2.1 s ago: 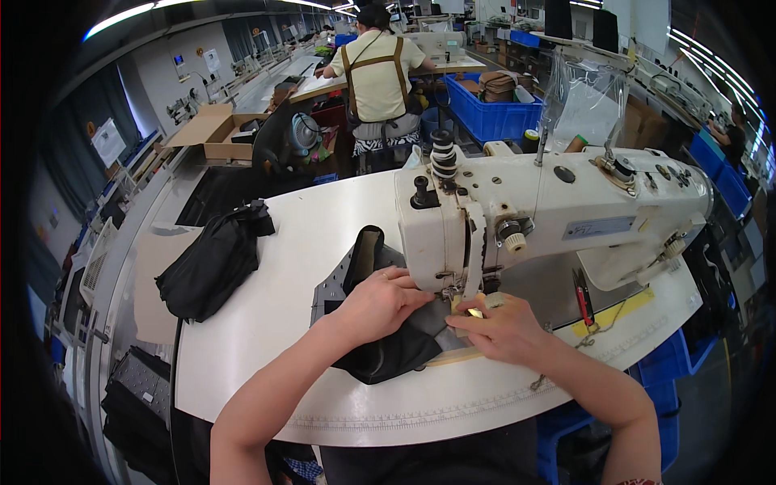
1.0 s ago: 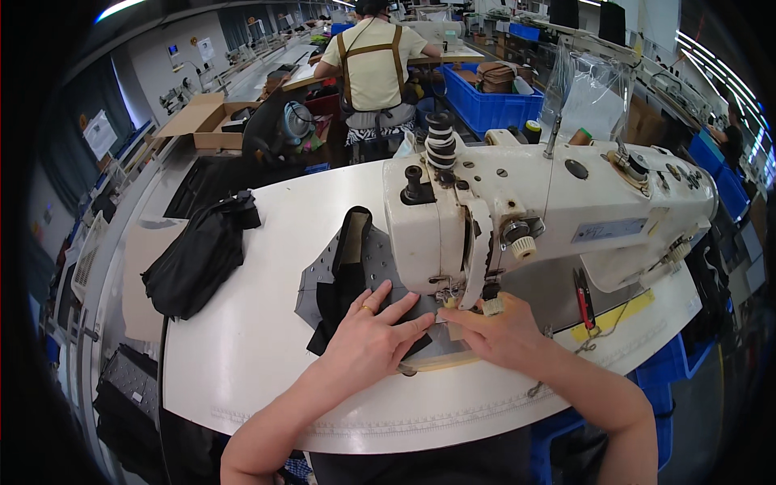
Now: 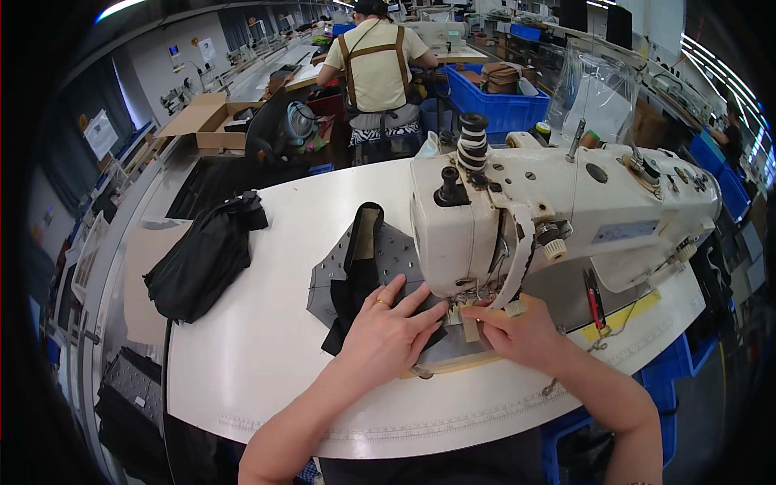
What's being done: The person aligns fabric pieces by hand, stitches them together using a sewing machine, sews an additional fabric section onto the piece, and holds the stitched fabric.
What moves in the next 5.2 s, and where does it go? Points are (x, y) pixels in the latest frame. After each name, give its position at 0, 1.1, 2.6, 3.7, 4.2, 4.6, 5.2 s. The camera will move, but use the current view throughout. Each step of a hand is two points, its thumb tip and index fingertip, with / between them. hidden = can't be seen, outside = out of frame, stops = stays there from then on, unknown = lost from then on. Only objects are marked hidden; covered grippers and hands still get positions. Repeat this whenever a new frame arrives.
grey patterned fabric panel with black band: (373, 276) (376, 280) (359, 335) (367, 332) (384, 318) (391, 331) (391, 331)
left hand: (432, 327)/(441, 307) (436, 329)/(447, 311) (396, 425)/(402, 411) (425, 342)/(439, 313) (408, 341)/(420, 334) (398, 463)/(411, 455) (192, 377)/(188, 368)
right hand: (485, 326)/(462, 313) (497, 321)/(474, 312) (448, 384)/(420, 368) (464, 381)/(451, 351) (444, 379)/(427, 355) (489, 378)/(471, 363) (494, 360)/(474, 349)

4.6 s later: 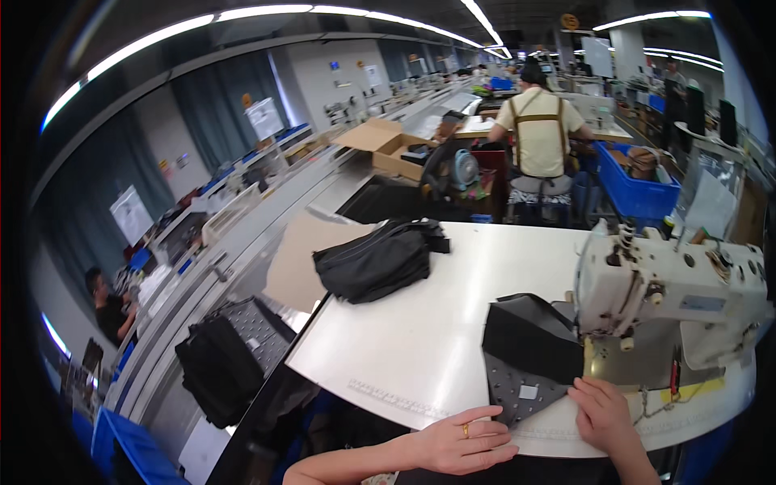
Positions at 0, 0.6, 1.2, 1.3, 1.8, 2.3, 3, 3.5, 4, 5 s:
black zippered fabric piece with grey stripe: (378, 258) (378, 258) (378, 258) (378, 258) (378, 258) (378, 258) (366, 257) (410, 379) (489, 459) (504, 472)
left hand: (497, 452)/(514, 443) (332, 343)/(330, 335) (382, 297)/(371, 274) (380, 298)/(369, 277) (250, 341)/(226, 328) (229, 350)/(212, 344) (390, 255)/(384, 250) (385, 368)/(398, 353) (485, 435)/(483, 404) (498, 450)/(503, 436)
right hand: (582, 410)/(575, 393) (592, 394)/(581, 381) (591, 397)/(581, 384) (590, 397)/(579, 384) (594, 396)/(582, 383) (593, 396)/(580, 385) (588, 403)/(579, 390) (529, 436)/(528, 403) (508, 433)/(510, 413) (527, 445)/(535, 427)

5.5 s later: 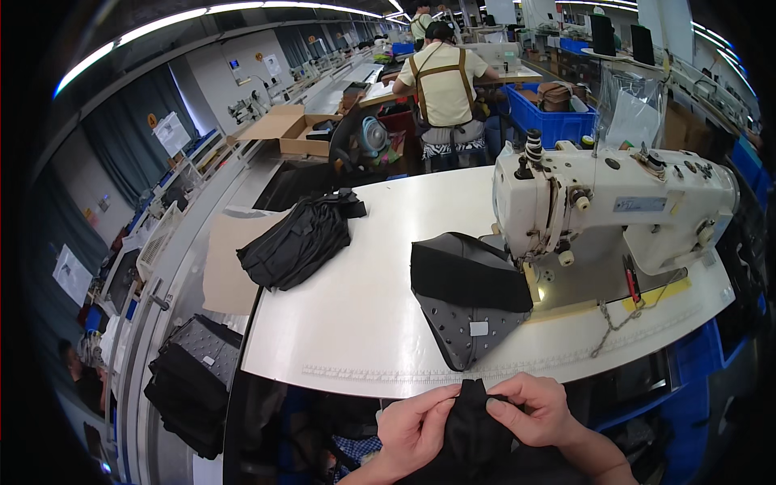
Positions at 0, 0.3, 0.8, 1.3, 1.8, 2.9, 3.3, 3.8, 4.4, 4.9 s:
grey patterned fabric panel with black band: (468, 295) (468, 295) (468, 295) (468, 295) (464, 310) (467, 327) (470, 325) (473, 326) (471, 314) (470, 310)
black zippered fabric piece with grey stripe: (473, 436) (474, 441) (482, 440) (387, 417) (430, 291) (436, 294) (434, 291) (431, 301) (430, 286) (429, 285)
left hand: (452, 400)/(452, 389) (468, 406)/(465, 401) (468, 411)/(471, 392) (360, 371)/(359, 364) (489, 302)/(506, 284) (494, 311)/(520, 295) (499, 313)/(519, 296) (508, 316)/(519, 296) (505, 304)/(516, 286) (507, 302)/(516, 285)
right hand: (488, 412)/(488, 397) (480, 406)/(484, 397) (475, 404)/(473, 390) (490, 355)/(494, 328) (460, 378)/(462, 335) (537, 337)/(524, 324) (545, 321)/(537, 303) (546, 315)/(532, 295) (543, 311)/(531, 283) (542, 307)/(532, 289)

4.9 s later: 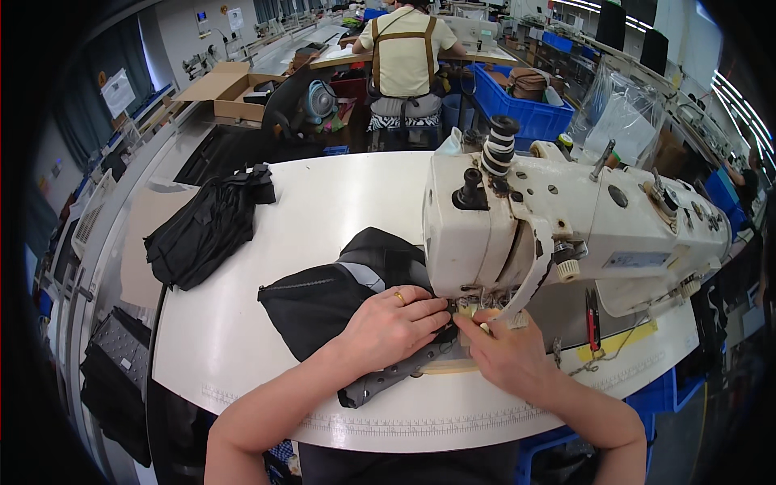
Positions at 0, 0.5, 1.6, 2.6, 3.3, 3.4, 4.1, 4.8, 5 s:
grey patterned fabric panel with black band: (388, 333) (388, 328) (369, 310) (316, 346) (316, 346) (316, 346) (316, 346) (316, 346) (307, 347)
black zippered fabric piece with grey stripe: (333, 306) (333, 299) (319, 288) (314, 339) (357, 480) (364, 479) outside outside (318, 463)
left hand: (432, 332)/(447, 313) (430, 323)/(444, 306) (426, 324)/(431, 310) (316, 412)/(329, 408) (330, 453)/(328, 442) (326, 451)/(325, 442) outside (315, 477)/(310, 467) (296, 427)/(290, 412)
right hand: (476, 342)/(466, 320) (476, 339)/(463, 313) (488, 344)/(465, 341) (340, 339)/(333, 285) (363, 463)/(359, 442) (379, 455)/(375, 438) outside/(401, 481) (324, 265)/(340, 235) (303, 326)/(305, 316)

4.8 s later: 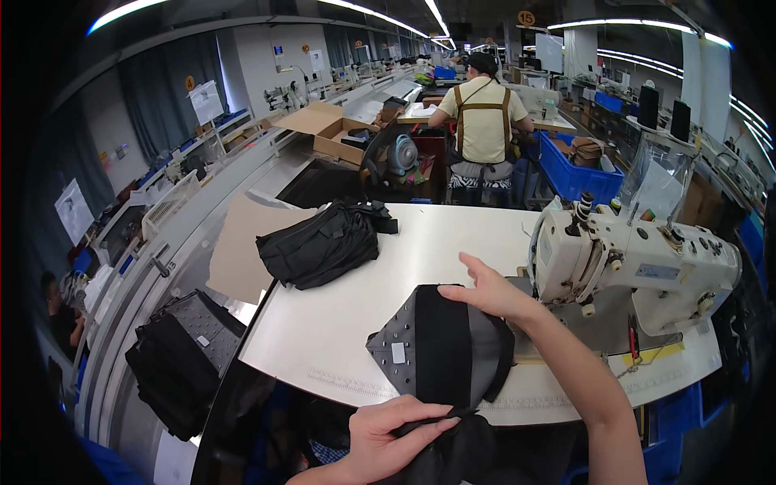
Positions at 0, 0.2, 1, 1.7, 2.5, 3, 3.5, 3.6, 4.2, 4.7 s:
grey patterned fabric panel with black band: (439, 343) (427, 339) (445, 394) (446, 354) (461, 352) (465, 339) stops
black zippered fabric piece with grey stripe: (451, 449) (445, 414) (445, 451) (411, 317) (441, 329) (442, 315) (444, 320) stops
left hand: (445, 423)/(449, 408) (433, 383)/(432, 370) (425, 435)/(421, 397) (497, 347)/(503, 334) (503, 339)/(513, 329) (499, 337)/(514, 327) (505, 344)/(520, 333) stops
right hand: (450, 279)/(458, 262) (442, 314)/(437, 311) (444, 431)/(439, 413) (505, 338)/(492, 337) (525, 373)/(525, 355) (532, 369)/(526, 350) (533, 369)/(528, 353) (532, 369)/(528, 354) (531, 368)/(532, 358) (529, 362)/(536, 350)

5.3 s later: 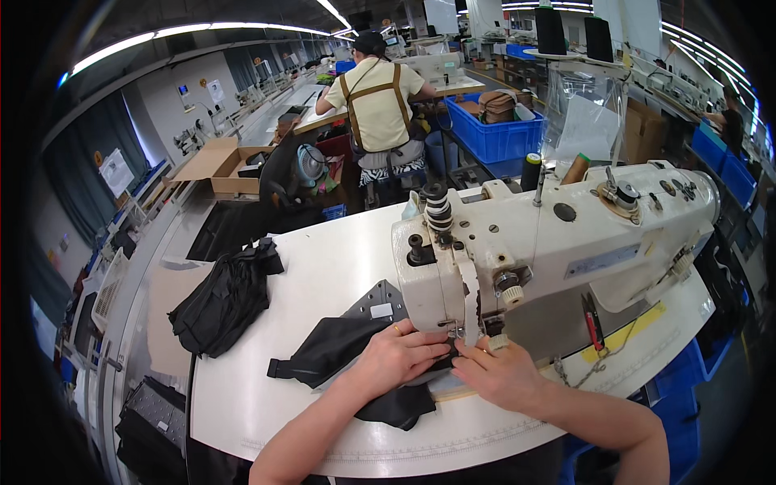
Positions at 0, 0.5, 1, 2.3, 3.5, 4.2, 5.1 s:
grey patterned fabric panel with black band: (388, 355) (389, 358) (388, 357) (415, 338) hidden (640, 460) (622, 434)
black zippered fabric piece with grey stripe: (349, 349) (354, 355) (350, 355) hidden hidden (570, 481) (491, 481)
left hand: (433, 361)/(446, 348) (434, 358)/(451, 346) (435, 359)/(446, 347) (404, 325)/(411, 317) (275, 406)/(279, 371) outside (438, 462)/(438, 428)
right hand: (460, 374)/(463, 361) (467, 372)/(466, 360) (475, 370)/(464, 352) (443, 356)/(446, 352) outside/(379, 435) (604, 471)/(614, 448) (656, 410)/(660, 398)

